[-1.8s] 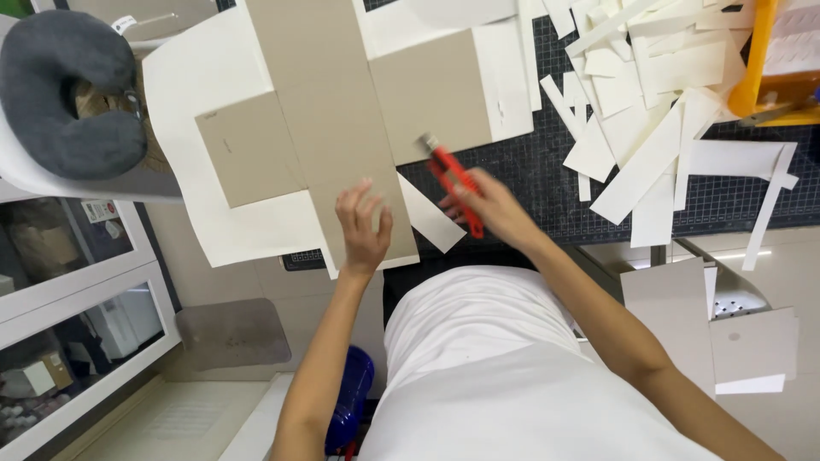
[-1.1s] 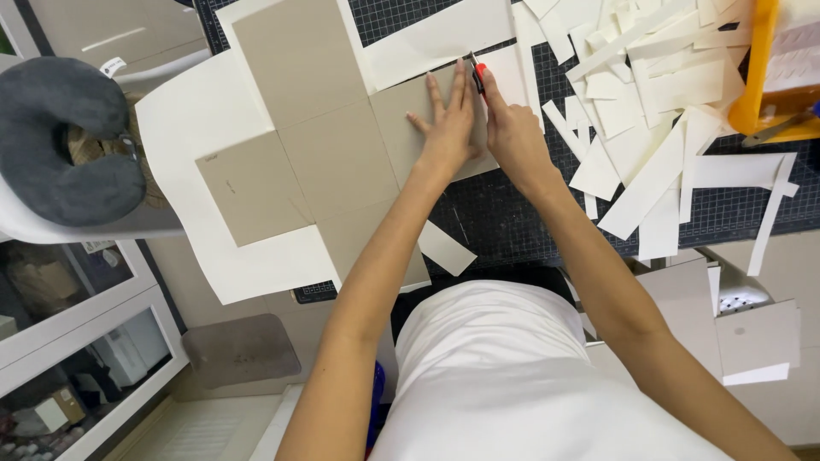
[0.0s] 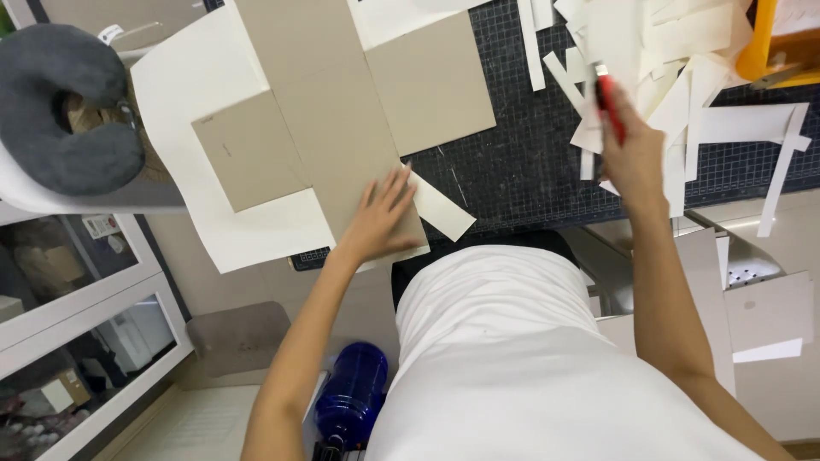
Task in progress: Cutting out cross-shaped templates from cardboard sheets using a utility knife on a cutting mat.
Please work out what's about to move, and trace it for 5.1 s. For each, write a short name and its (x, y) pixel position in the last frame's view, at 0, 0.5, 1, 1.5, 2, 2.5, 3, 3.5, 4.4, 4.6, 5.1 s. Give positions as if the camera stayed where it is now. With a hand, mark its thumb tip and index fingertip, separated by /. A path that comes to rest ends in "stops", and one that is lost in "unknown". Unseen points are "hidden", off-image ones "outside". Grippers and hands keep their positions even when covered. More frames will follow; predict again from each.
red utility knife: (610, 105) (519, 149) (567, 135) (425, 129) (429, 133) (506, 182) (534, 168) (547, 145) (500, 5) outside (403, 89)
cross-shaped cardboard template with white backing: (328, 118) (335, 109) (410, 60) (406, 63) (407, 74) (413, 80) (421, 51) (410, 57) (326, 88) (310, 88) (314, 78)
rectangular white paper offcut: (615, 38) (621, 55) stops
wide white paper offcut: (269, 230) (273, 240) (400, 188) (407, 189) (407, 189) (407, 189) (410, 180) (402, 188) (446, 178) (460, 105) (530, 14)
large white paper corner offcut: hidden hidden hidden hidden hidden hidden hidden hidden (283, 234) (333, 237) (335, 214)
left hand: (417, 251)/(418, 186) (387, 249)/(395, 238) (526, 139)/(513, 106) (439, 137)/(389, 93) (437, 141)/(388, 94) (440, 139)/(387, 93) (322, 166)/(279, 178) (272, 156)/(255, 171) (340, 273)/(331, 269) (425, 256)/(441, 254) (435, 138)/(386, 97)
right hand: (566, 137)/(570, 99) (505, 165)/(511, 153) (553, 148)/(563, 138) (451, 149)/(425, 129) (467, 149)/(427, 131) (546, 203)/(504, 183) (532, 172)/(532, 137) (551, 167)/(552, 131) outside outside (423, 108)/(396, 82)

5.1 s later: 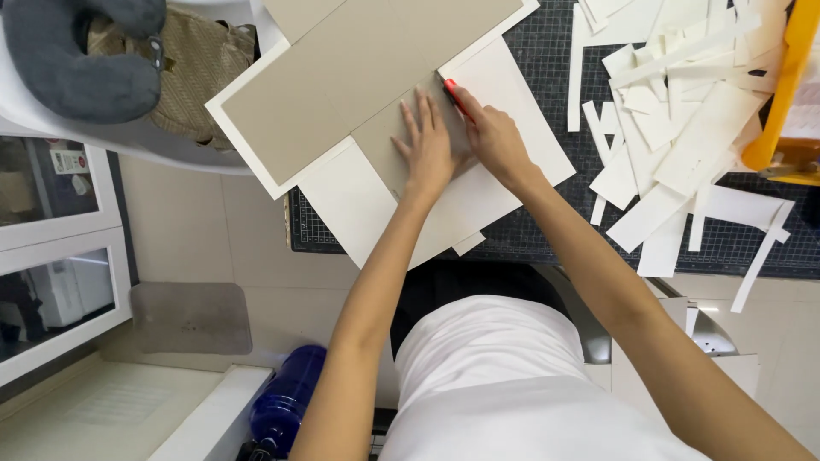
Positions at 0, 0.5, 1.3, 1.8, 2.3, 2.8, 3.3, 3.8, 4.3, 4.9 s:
red utility knife: (454, 92) (454, 97) (524, 140) (618, 121) (498, 141) (500, 30) (510, 35) outside outside outside
cross-shaped cardboard template with white backing: (365, 61) (364, 67) (370, 68) (367, 58) (371, 57) (369, 54) (367, 56) (370, 52) (373, 43) (372, 42)
thin white paper strip: hidden hidden hidden hidden hidden (511, 63) (530, 70) stops
large white paper corner offcut: (348, 202) (348, 202) (348, 202) (348, 202) (376, 226) stops
left hand: (464, 149)/(429, 98) (477, 159)/(431, 93) (484, 158)/(429, 92) (469, 142)/(438, 88) (445, 47)/outside (479, 104)/(488, 86) outside (505, 18)/outside (463, 2)/outside (511, 16)/outside
right hand: (467, 115)/(449, 84) (479, 120)/(453, 90) (543, 168)/(524, 133) (597, 137)/(629, 99) (488, 173)/(502, 163) (500, 55)/(508, 42) (510, 61)/(512, 58) outside outside (574, 20)/outside

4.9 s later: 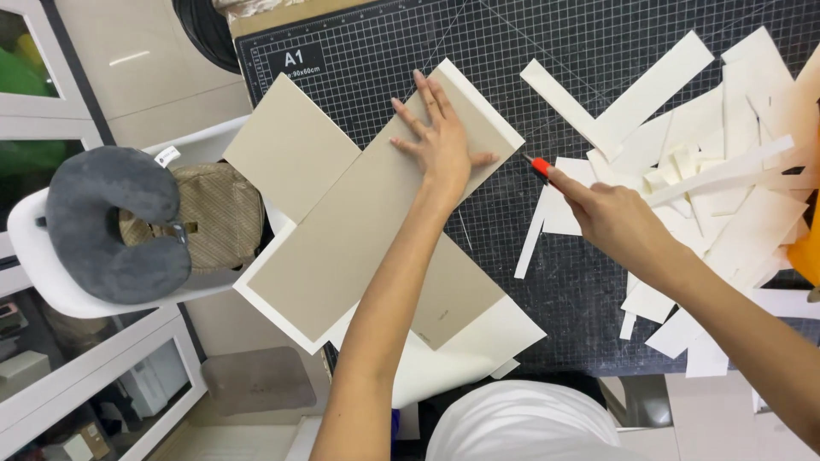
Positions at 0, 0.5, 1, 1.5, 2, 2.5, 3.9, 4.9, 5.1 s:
red utility knife: (542, 168) (537, 107) (560, 92) (524, 136) (515, 116) (528, 141) (563, 214) (417, 276) (413, 281)
cross-shaped cardboard template with white backing: (368, 220) (368, 223) (372, 213) (371, 211) (371, 217) (368, 222) (397, 233) (392, 209) (394, 212)
short white paper strip: (484, 102) (505, 88) (557, 77) stops
large white paper corner offcut: (410, 371) (410, 371) (410, 371) (410, 371) (410, 371) (410, 371) (442, 335) (446, 358) (446, 358)
left hand: (501, 159)/(427, 81) (491, 161)/(429, 83) (495, 163)/(430, 81) (490, 166)/(429, 82) (495, 163)/(430, 81) (494, 164)/(430, 83) (336, 297)/(328, 294) (438, 271)/(386, 255) (439, 273)/(387, 252)
right hand: (568, 202)/(543, 164) (546, 133)/(532, 97) (551, 118)/(548, 70) (552, 171)/(515, 129) (542, 148)/(521, 119) (563, 176)/(529, 145) (548, 235)/(578, 228) (454, 296)/(419, 278) (451, 294)/(412, 283)

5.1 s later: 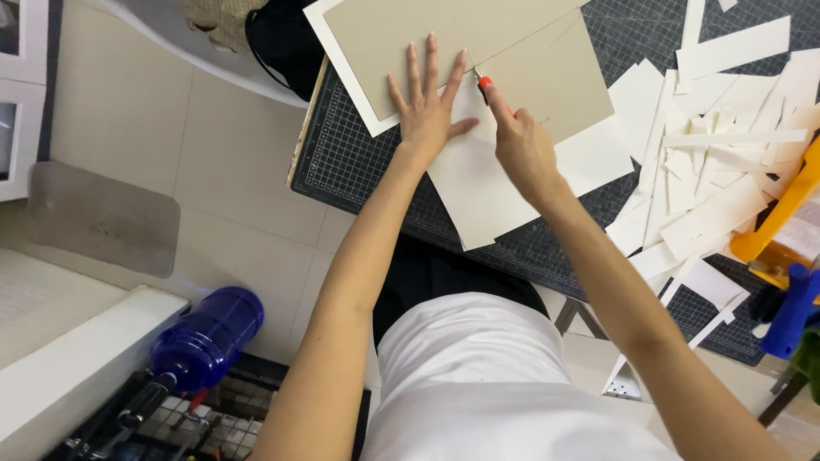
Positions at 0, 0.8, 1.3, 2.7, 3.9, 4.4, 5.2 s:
red utility knife: (484, 86) (548, 214) (590, 180) (536, 115) (679, 166) (656, 125) (612, 25)
cross-shaped cardboard template with white backing: (497, 13) (485, 46) outside (461, 44) (473, 37) (433, 33) (419, 36)
broad white paper end offcut: (589, 159) (589, 159) (589, 159) (589, 159) (589, 159) (628, 62) (669, 38)
large white paper corner offcut: (468, 179) (468, 179) (468, 179) (468, 179) (468, 179) (564, 155) (570, 151)
left hand: (478, 123)/(463, 52) (483, 119)/(464, 50) (360, 20)/(302, 9) (497, 191)/(505, 121) (513, 197)/(537, 137) (471, 182)/(458, 168) (547, 107)/(571, 19)
right hand: (509, 122)/(486, 84) (574, 254)/(554, 213) (588, 203)/(597, 162) (539, 146)/(539, 109) (668, 178)/(693, 149) (642, 148)/(682, 105) (613, 55)/(614, 16)

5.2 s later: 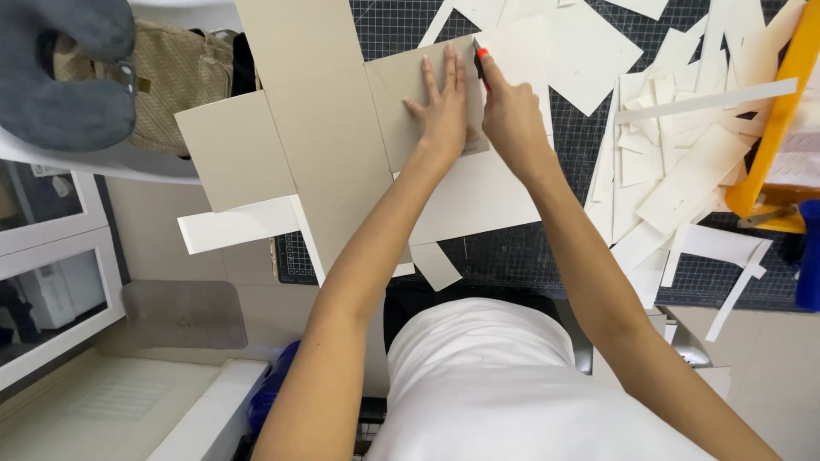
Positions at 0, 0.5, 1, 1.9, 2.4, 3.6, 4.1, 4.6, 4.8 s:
red utility knife: (482, 61) (496, 172) (548, 117) (428, 70) (504, 100) (405, 149) (404, 148) (438, 181) (470, 204)
cross-shaped cardboard template with white backing: (328, 125) (329, 127) (327, 129) (328, 138) (374, 87) (393, 80) (390, 78) (396, 82) (402, 83)
broad white paper end offcut: (519, 61) (519, 61) (531, 90) (536, 60) stops
large white paper corner offcut: (474, 195) (474, 195) (474, 195) (464, 208) (426, 214) (417, 211) stops
left hand: (472, 135)/(457, 56) (478, 135)/(456, 57) (465, 143)/(450, 80) (329, 240)/(299, 245) (305, 130)/(264, 103) (407, 155)/(367, 84) (410, 155)/(367, 83) (408, 157)/(368, 84) (408, 155)/(372, 88)
right hand: (494, 88)/(481, 52) (510, 208)/(499, 168) (549, 131)/(545, 95) (441, 86)/(436, 52) (512, 120)/(514, 116) (432, 170)/(404, 146) (437, 173)/(402, 147) (467, 193)/(432, 178) (499, 221)/(465, 202)

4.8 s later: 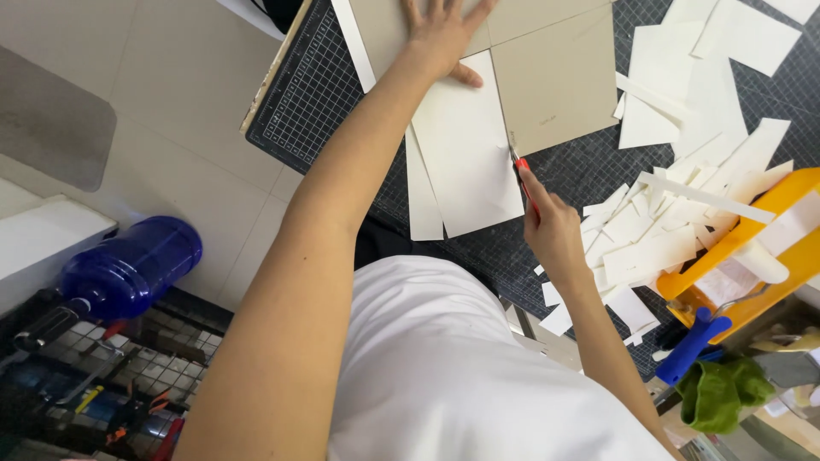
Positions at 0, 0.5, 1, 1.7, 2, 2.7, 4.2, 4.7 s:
red utility knife: (521, 173) (526, 171) (600, 264) (566, 237) (553, 191) (515, 134) (521, 218) (508, 160)
cross-shaped cardboard template with white backing: (528, 10) outside outside (569, 49) (542, 75) (560, 31) (542, 76) (549, 55)
large white paper corner offcut: (466, 147) (466, 147) (561, 241) stops
left hand: (478, 89)/outside (487, 92)/outside outside (399, 143)/(403, 120) (416, 222)/(419, 201) (505, 104)/(513, 51) (497, 104)/(513, 49) (495, 107)/(514, 47)
right hand: (534, 204)/(523, 169) (528, 200)/(530, 160) (591, 291)/(602, 258) (559, 236)/(565, 229) (537, 200)/(548, 191) (515, 166)/(522, 133) (532, 258)/(524, 219) (510, 189)/(515, 154)

